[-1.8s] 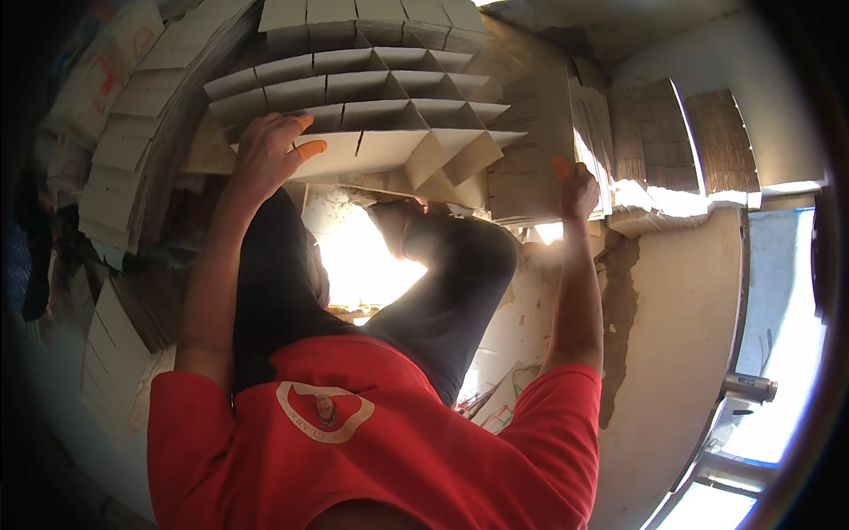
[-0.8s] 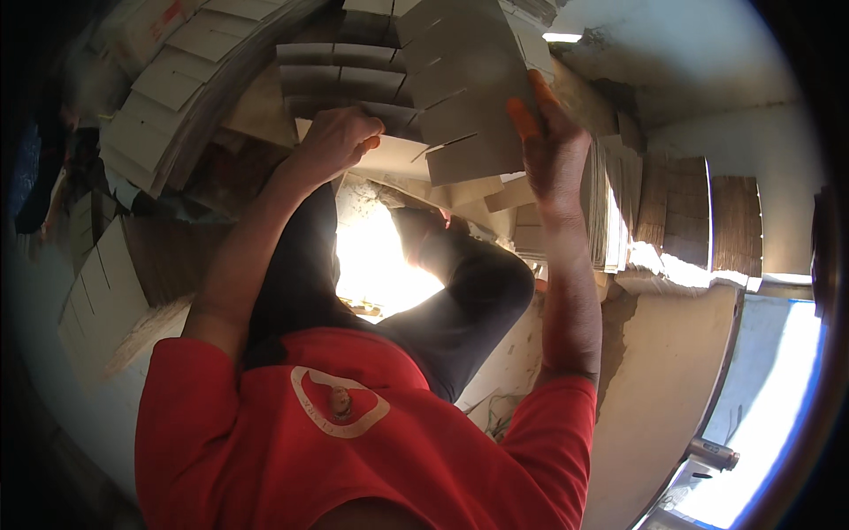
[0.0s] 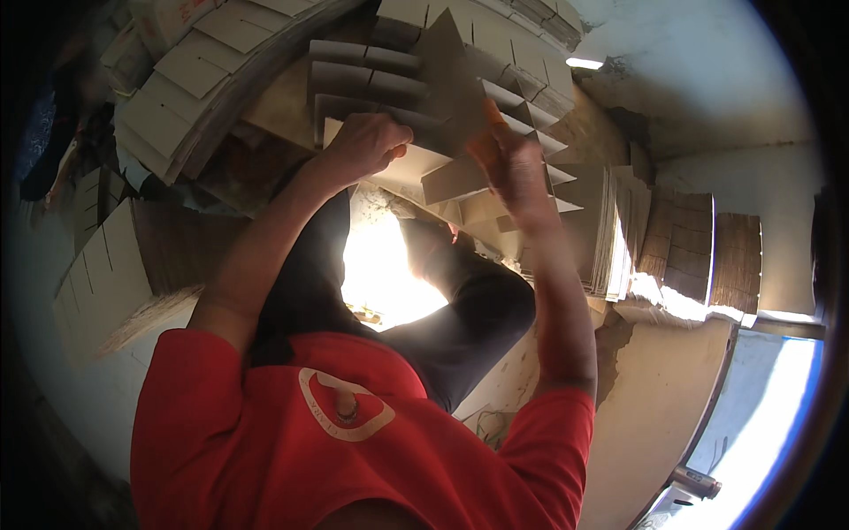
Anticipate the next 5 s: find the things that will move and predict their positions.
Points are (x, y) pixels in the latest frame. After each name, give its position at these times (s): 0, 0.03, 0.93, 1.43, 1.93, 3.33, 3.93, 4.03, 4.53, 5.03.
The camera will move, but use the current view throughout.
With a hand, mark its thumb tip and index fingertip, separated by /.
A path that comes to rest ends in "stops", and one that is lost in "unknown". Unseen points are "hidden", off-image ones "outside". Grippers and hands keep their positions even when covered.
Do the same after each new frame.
cardboard partition grid: (418, 119) (418, 119) (444, 129) (433, 128) (445, 118) (379, 107) (410, 125) (409, 124) (424, 118) (429, 109)
short slotted cardboard divider: (454, 106) (454, 106) (448, 106) (450, 106) (436, 109) hidden hidden hidden hidden hidden
short slotted cardboard divider: hidden hidden hidden hidden hidden (459, 80) (411, 74) (409, 76) (382, 90) hidden
left hand: (399, 149)/(398, 146) (399, 149)/(399, 145) (401, 133)/(404, 120) (379, 44)/(385, 38) (380, 46)/(389, 33) (349, 138)/(354, 120) (353, 134)/(358, 123) (355, 133)/(358, 123) (355, 131)/(359, 120) (366, 131)/(387, 83)
right hand: (479, 145)/(491, 105) (473, 148)/(486, 104) (460, 172)/(482, 116) (463, 178)/(481, 125) (457, 171)/(466, 128) (496, 117)/(533, 68) (441, 103)/(459, 54) (432, 105)/(447, 57) (394, 144)/(399, 100) (471, 81)/(500, 65)

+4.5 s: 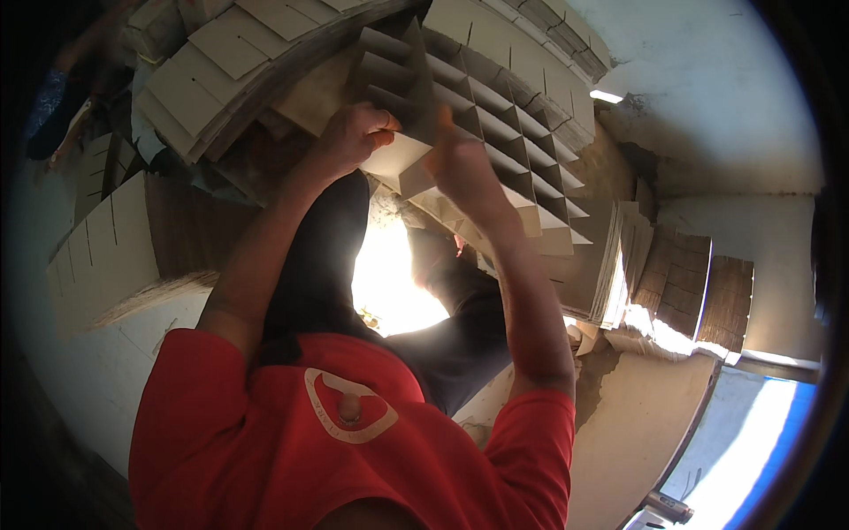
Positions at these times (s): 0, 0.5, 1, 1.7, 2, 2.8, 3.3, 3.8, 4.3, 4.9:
cardboard partition grid: (464, 139) (472, 131) (481, 141) (291, 4) (305, 5) (365, 4) stops
short slotted cardboard divider: hidden hidden hidden (569, 244) (576, 249) (661, 200) (619, 181) (618, 178) (620, 176) (602, 171)
long slotted cardboard strip: hidden hidden hidden (517, 54) (517, 54) (505, 55) (511, 63) (501, 83) (508, 98) (490, 162)
left hand: (390, 139)/(395, 128) (402, 141)/(432, 98) (418, 115)/(434, 99) (280, 24)/(287, 16) (299, 32)/(293, 25) (536, 98)/(539, 86) (537, 93)/(537, 93) (531, 115)/(545, 113) (533, 148)/(537, 147) (545, 142)/(567, 116)
right hand: (427, 158)/(438, 115) (508, 108)/(536, 96) (484, 162)/(491, 134) (575, 268)/(601, 263) (594, 270)/(607, 270) (642, 235)/(645, 237) (613, 205)/(608, 205) (607, 204)/(606, 202) (600, 201)/(601, 197) (576, 198)/(578, 188)

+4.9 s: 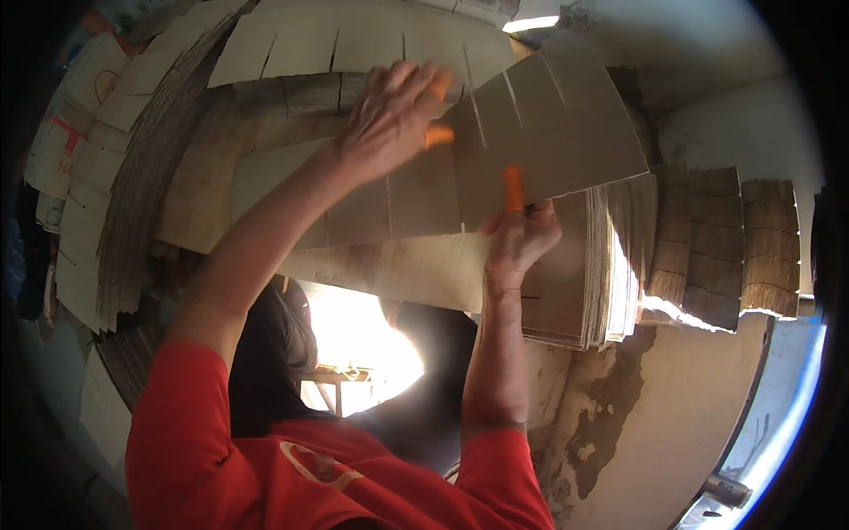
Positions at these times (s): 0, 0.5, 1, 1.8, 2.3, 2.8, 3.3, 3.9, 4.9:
short slotted cardboard divider: (544, 132) (538, 129) (533, 115) (526, 120) (530, 121) (526, 138) (523, 135) (514, 132) (522, 135)
long slotted cardboard strip: (358, 40) (353, 61) (351, 89) (372, 183) (376, 187) hidden hidden hidden hidden
long slotted cardboard strip: hidden hidden hidden (360, 33) (367, 47) (352, 131) (380, 173) (385, 170) hidden
long slotted cardboard strip: hidden hidden hidden hidden hidden (368, 31) (361, 34) (379, 31) (295, 132)
left hand: (437, 130)/(449, 78) (404, 87)/(424, 73) (409, 145)/(430, 123) (420, 77)/(421, 61) (429, 97)/(442, 90) (429, 201)/(437, 189) (415, 73)/(416, 64) (442, 56)/(461, 43) (427, 176)/(446, 157)
right hand: (513, 193)/(510, 177) (508, 180)/(505, 175) (496, 185)/(496, 172) (497, 178)/(494, 190) (490, 180)/(493, 191) (506, 187)/(515, 183) (503, 211)/(512, 180) (498, 183)/(499, 191) (493, 209)/(553, 160)

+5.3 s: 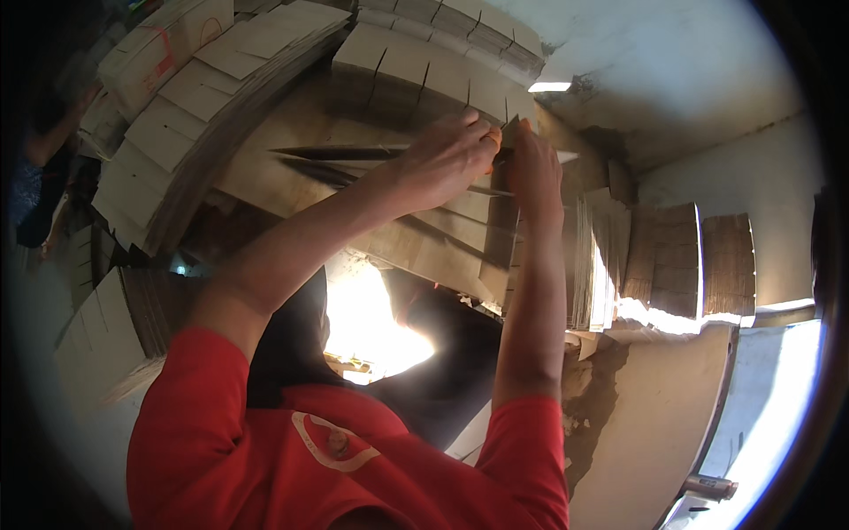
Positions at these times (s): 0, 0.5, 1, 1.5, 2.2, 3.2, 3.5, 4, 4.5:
short slotted cardboard divider: (504, 199) (498, 213) (505, 230) (502, 229) hidden hidden hidden hidden hidden
cardboard partition grid: (424, 192) (416, 183) (431, 191) (429, 194) (413, 187) (396, 186) (395, 184) (398, 179) (401, 178)
short slotted cardboard divider: hidden hidden (554, 254) (561, 252) (523, 187) (503, 184) (494, 184) (495, 179) (469, 179)
left hand: (487, 171)/(493, 145) (410, 198)/(424, 173) (402, 212)/(416, 186) (429, 194)/(429, 144) (402, 215)/(407, 204) (390, 178)/(392, 179) (393, 182)/(398, 176) (394, 117)/(393, 108) (395, 115)/(389, 111)
right hand: (520, 154)/(524, 126) (552, 187)/(559, 174) (568, 284)/(589, 276) (598, 276)/(597, 277) (563, 226)/(587, 200) (539, 228)/(561, 199) (532, 228)/(551, 197) (536, 229)/(555, 195) (498, 228)/(512, 187)

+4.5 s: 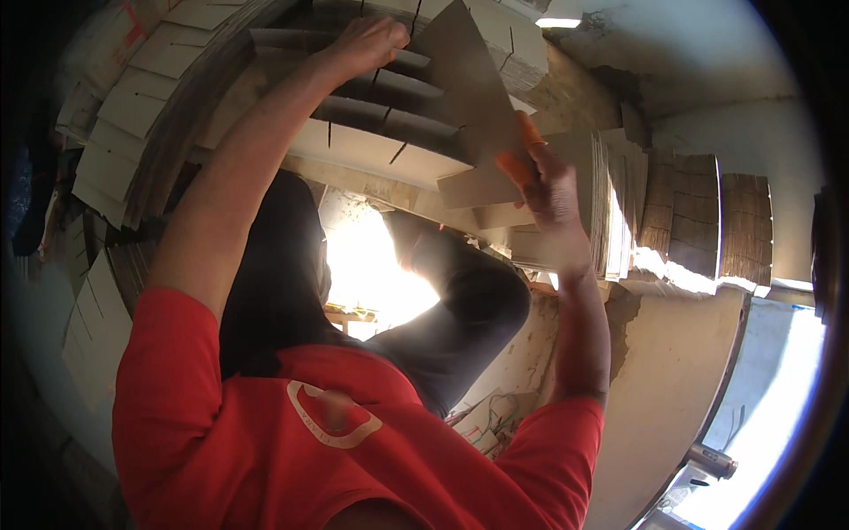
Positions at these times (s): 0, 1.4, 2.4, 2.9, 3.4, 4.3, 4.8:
cardboard partition grid: (395, 113) (397, 111) (408, 126) (413, 125) (424, 134) (442, 146) (454, 142)
short slotted cardboard divider: (471, 109) (466, 114) (463, 136) (460, 130) (469, 133) (456, 132) (467, 148)
left hand: (385, 47)/(377, 42) (409, 157)/(406, 150) (407, 164)/(405, 153) (401, 173)/(405, 176) (427, 185)/(440, 181) (345, 136)/(352, 126) (336, 68)/(345, 47)
right hand: (506, 162)/(520, 118) (489, 169)/(506, 114) (465, 204)/(481, 143) (468, 196)/(485, 156) (446, 205)/(477, 165) (455, 200)/(468, 151) (521, 191)/(527, 181)

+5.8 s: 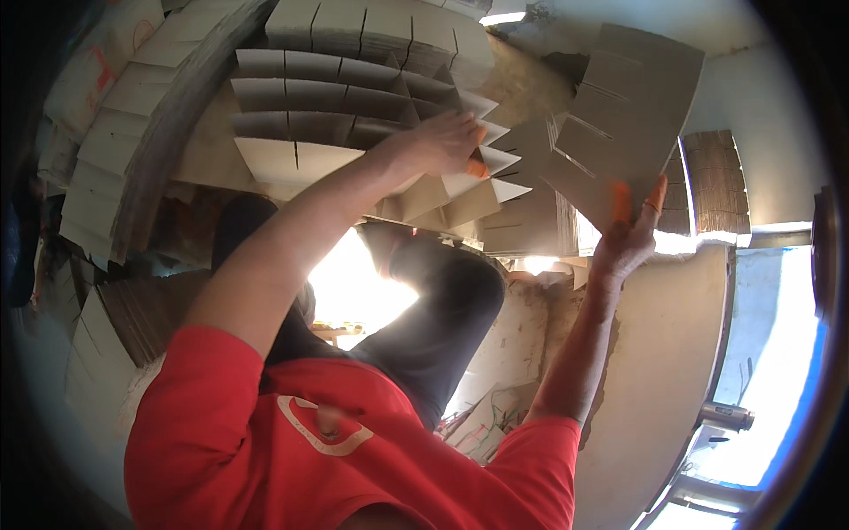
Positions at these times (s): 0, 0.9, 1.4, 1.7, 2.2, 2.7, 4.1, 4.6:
cardboard partition grid: (371, 126) (335, 121) (328, 121) (345, 123) (361, 126) (378, 134) (293, 124) (296, 127)
short slotted cardboard divider: (624, 122) (420, 86) (383, 96) (357, 103) (359, 116) (364, 140) hidden hidden
short slotted cardboard divider: hidden hidden hidden hidden (518, 189) (527, 190) (307, 77) (282, 89)
left hand: (482, 171)/(483, 125) (322, 160)/(323, 150) (324, 159)/(326, 149) (325, 154)/(325, 145) (329, 153)/(326, 147) (296, 152)/(302, 117) (285, 151)/(291, 140) (289, 148)/(295, 138)
right hand: (625, 188)/(659, 175) (468, 123)/(493, 70) (421, 117)/(430, 70) (381, 144)/(398, 85) (366, 173)/(369, 116) (543, 203)/(565, 193) (372, 65)/(390, 26) (335, 80)/(340, 50)

